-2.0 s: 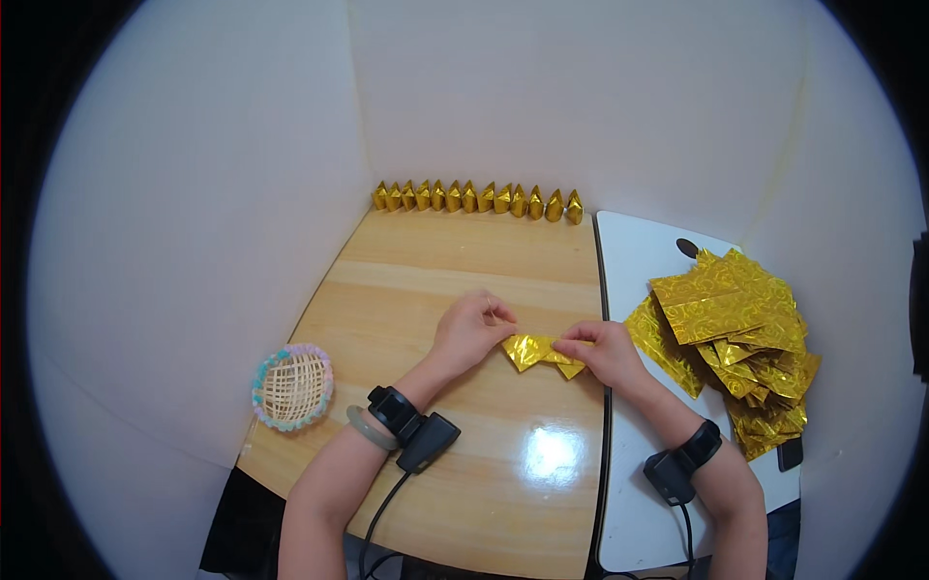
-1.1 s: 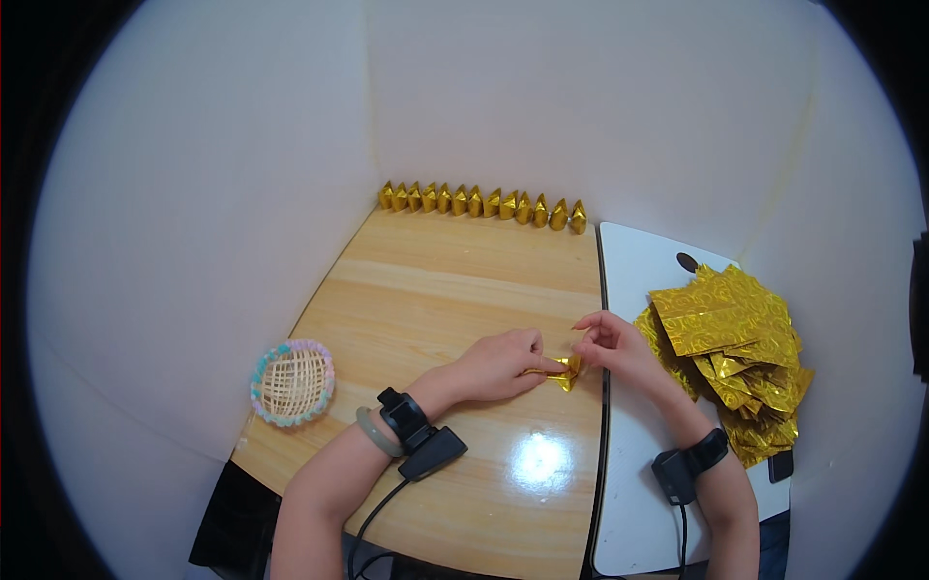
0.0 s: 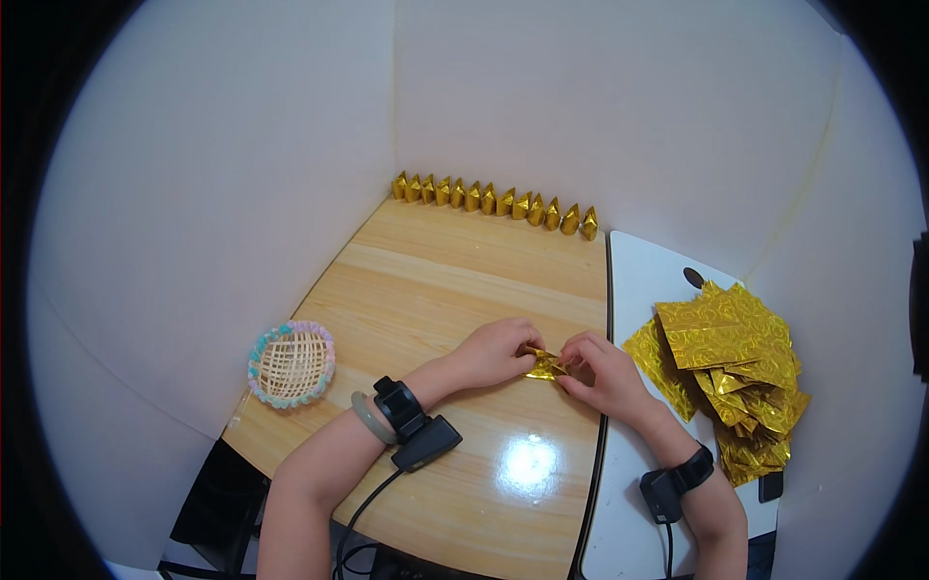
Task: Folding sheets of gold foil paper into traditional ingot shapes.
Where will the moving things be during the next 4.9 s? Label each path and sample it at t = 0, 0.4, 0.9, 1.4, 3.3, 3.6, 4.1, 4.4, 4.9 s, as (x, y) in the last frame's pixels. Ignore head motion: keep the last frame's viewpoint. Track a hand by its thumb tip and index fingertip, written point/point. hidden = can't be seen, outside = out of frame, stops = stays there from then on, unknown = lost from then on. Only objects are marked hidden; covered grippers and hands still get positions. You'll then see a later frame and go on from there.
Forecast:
right hand: (562, 378)/(569, 359) (559, 381)/(568, 368) (562, 377)/(565, 367) (560, 377)/(570, 357) (578, 364)/(573, 359) (577, 362)/(571, 354) (556, 371)/(557, 343) (565, 367)/(558, 358) (549, 375)/(544, 358)

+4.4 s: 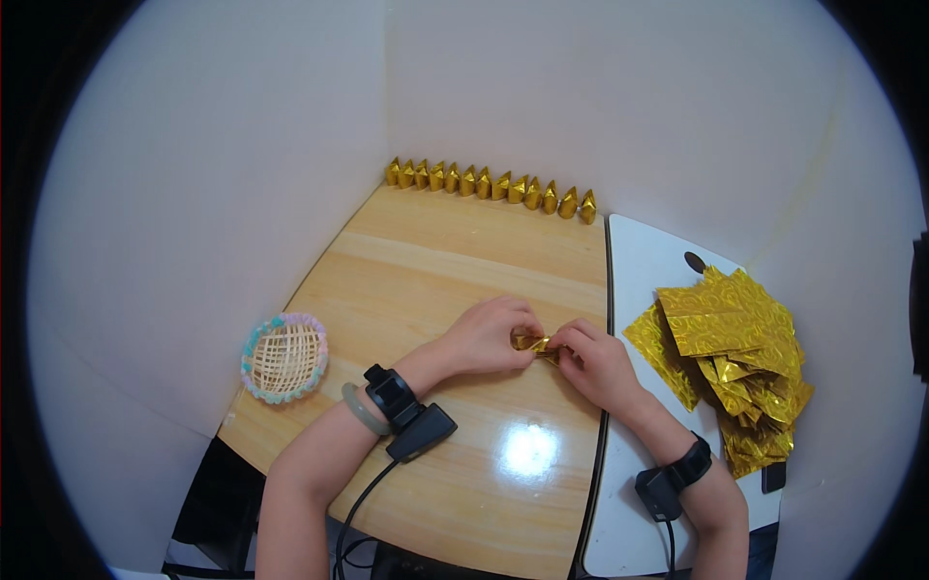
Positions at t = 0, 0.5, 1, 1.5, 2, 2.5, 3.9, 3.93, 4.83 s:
gold foil paper ingot: (536, 345) (530, 350) (527, 355) (546, 329) (552, 348) (543, 344) (559, 337) (559, 339) (550, 331)
left hand: (528, 355)/(535, 336) (532, 357)/(539, 339) (522, 355)/(520, 340) (542, 324)/(540, 326) (552, 350)/(550, 346) (548, 330)/(548, 329) (544, 319)/(550, 311) (545, 320)/(550, 312) (541, 311)/(558, 298)
right hand: (565, 355)/(557, 346) (548, 363)/(543, 346) (546, 360)/(558, 340) (558, 339)/(563, 342) (559, 344)/(558, 357) (557, 341)/(554, 358) (579, 319)/(555, 321) (578, 319)/(555, 321) (569, 334)/(555, 324)

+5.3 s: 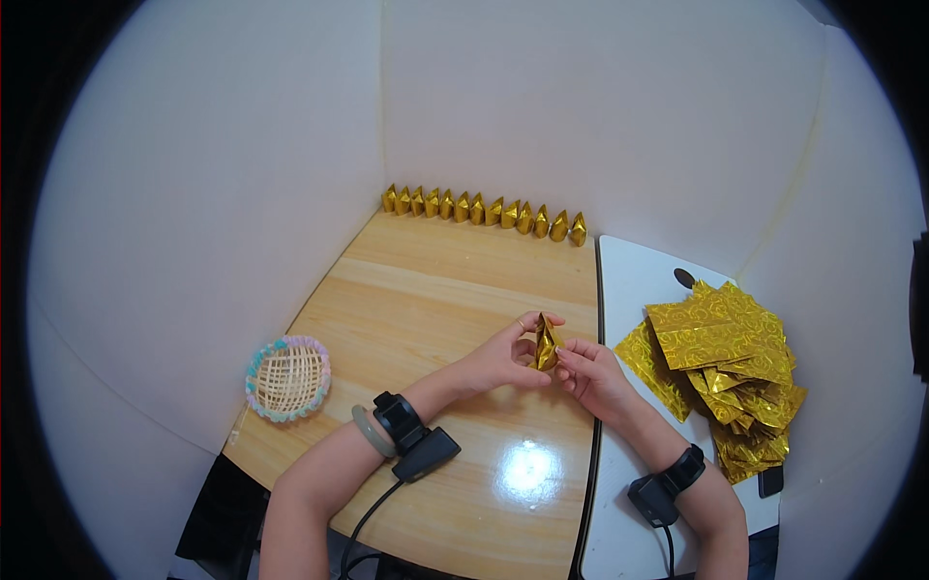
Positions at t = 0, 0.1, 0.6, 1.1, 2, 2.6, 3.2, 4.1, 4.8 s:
gold foil paper ingot: (546, 344) (548, 346) (555, 347) (549, 347) (536, 351) (527, 367) (526, 366) (514, 273) (382, 217)
left hand: (546, 389)/(562, 323) (546, 386)/(560, 322) (535, 334)/(546, 322) (541, 345)/(548, 324) (532, 338)/(523, 335) (528, 347)/(518, 347) (509, 320)/(515, 334) (487, 293)/(486, 287) (365, 215)/(365, 214)
right hand: (561, 350)/(554, 353) (564, 348)/(556, 351) (568, 346)/(557, 352) (569, 344)/(558, 348) (568, 341)/(559, 339) (559, 378)/(543, 355) (568, 376)/(548, 352) (567, 353)/(579, 316) (558, 363)/(569, 332)

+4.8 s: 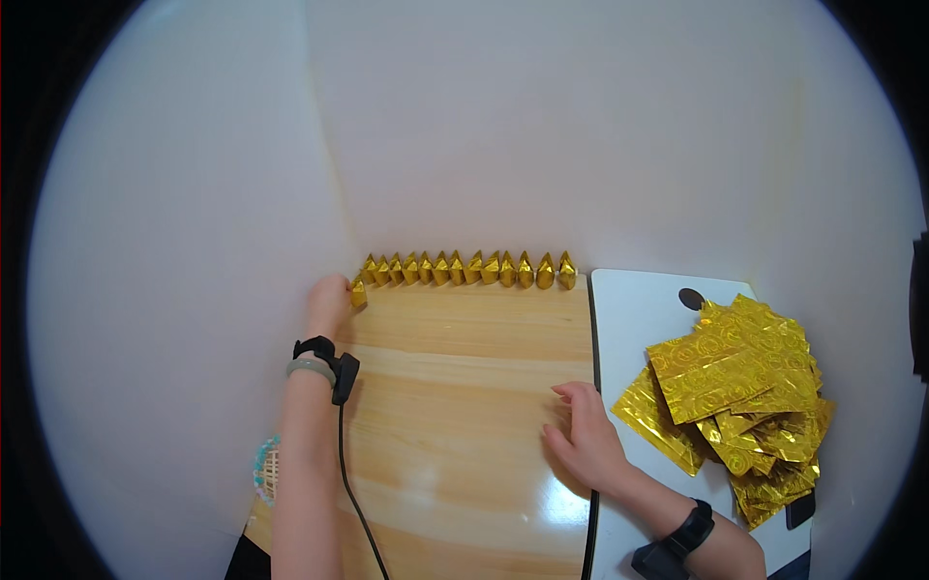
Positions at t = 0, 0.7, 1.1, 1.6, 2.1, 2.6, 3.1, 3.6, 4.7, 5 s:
gold foil paper sheet: (705, 377) (705, 377) (705, 377) (705, 377) (705, 377) (705, 377) (724, 363) (729, 370) (503, 438) (527, 405)
left hand: (344, 292)/(345, 290) (341, 288)/(343, 290) (341, 288)/(343, 289) (340, 288)/(341, 288) (344, 284)/(348, 284) (522, 283)/(520, 280) (683, 411)/(684, 398) (703, 354)/(671, 336) (489, 368)/(491, 364) (464, 357)/(458, 336)
right hand: (551, 428)/(561, 393) (550, 433)/(555, 405) (549, 434)/(554, 407) (549, 434)/(552, 410) (549, 433)/(551, 414) (543, 428)/(543, 413) (583, 410)/(577, 391) (546, 399)/(546, 391) (570, 432)/(561, 401) (564, 423)/(590, 354)

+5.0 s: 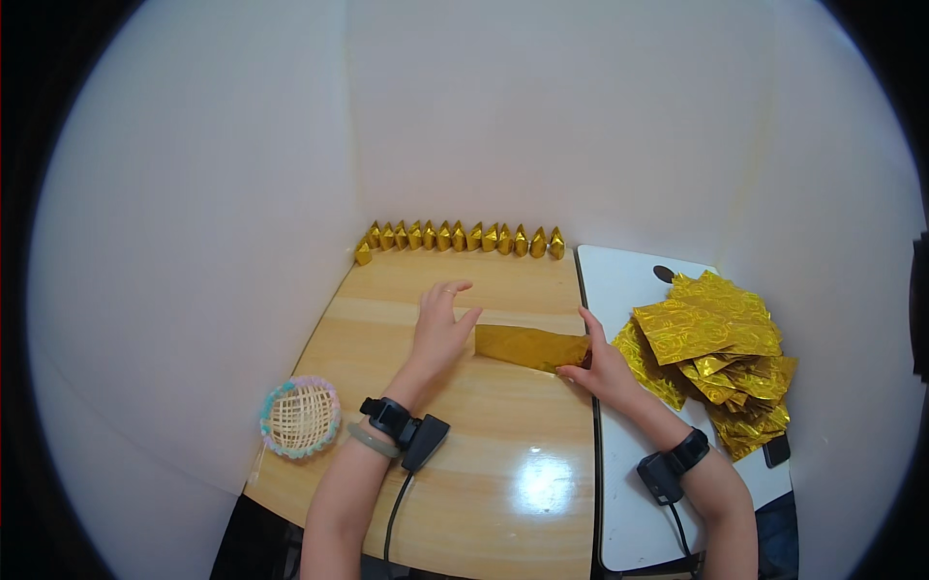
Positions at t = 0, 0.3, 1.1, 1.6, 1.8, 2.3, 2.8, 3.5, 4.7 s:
gold foil paper sheet: (531, 348) (537, 339) (531, 351) (525, 351) (527, 353) (527, 355) (537, 364) (534, 367) (524, 393)
left hand: (474, 308)/(469, 289) (466, 310)/(472, 300) (510, 373)/(518, 360) (514, 388)/(516, 376) (515, 386)/(511, 375) (500, 365)/(489, 357) (500, 375)/(501, 362) (503, 380)/(509, 371) (498, 385)/(507, 385)
right hand: (561, 370)/(583, 309) (563, 360)/(587, 308) (560, 386)/(552, 352) (558, 386)/(552, 370) (554, 384)/(549, 363) (542, 408)/(535, 390) (575, 361)/(573, 330) (583, 362)/(562, 336) (556, 394)/(547, 359)

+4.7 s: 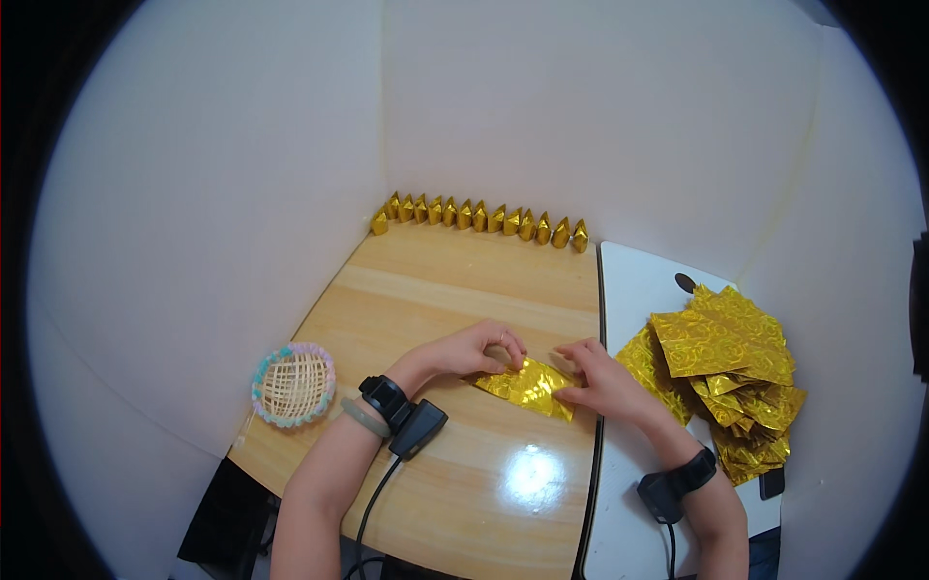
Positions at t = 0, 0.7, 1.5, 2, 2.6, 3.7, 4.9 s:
left hand: (504, 375)/(514, 376) (502, 373)/(511, 362) (505, 386)/(510, 365) (499, 388)/(510, 369) (497, 379)/(503, 355) (504, 393)/(519, 375) (519, 392)/(524, 372)
right hand: (562, 393)/(558, 354) (557, 414)/(556, 358) (575, 398)/(568, 385) (557, 385)/(566, 369) (554, 381)/(560, 364) (566, 403)/(556, 391) (557, 393)/(551, 369)

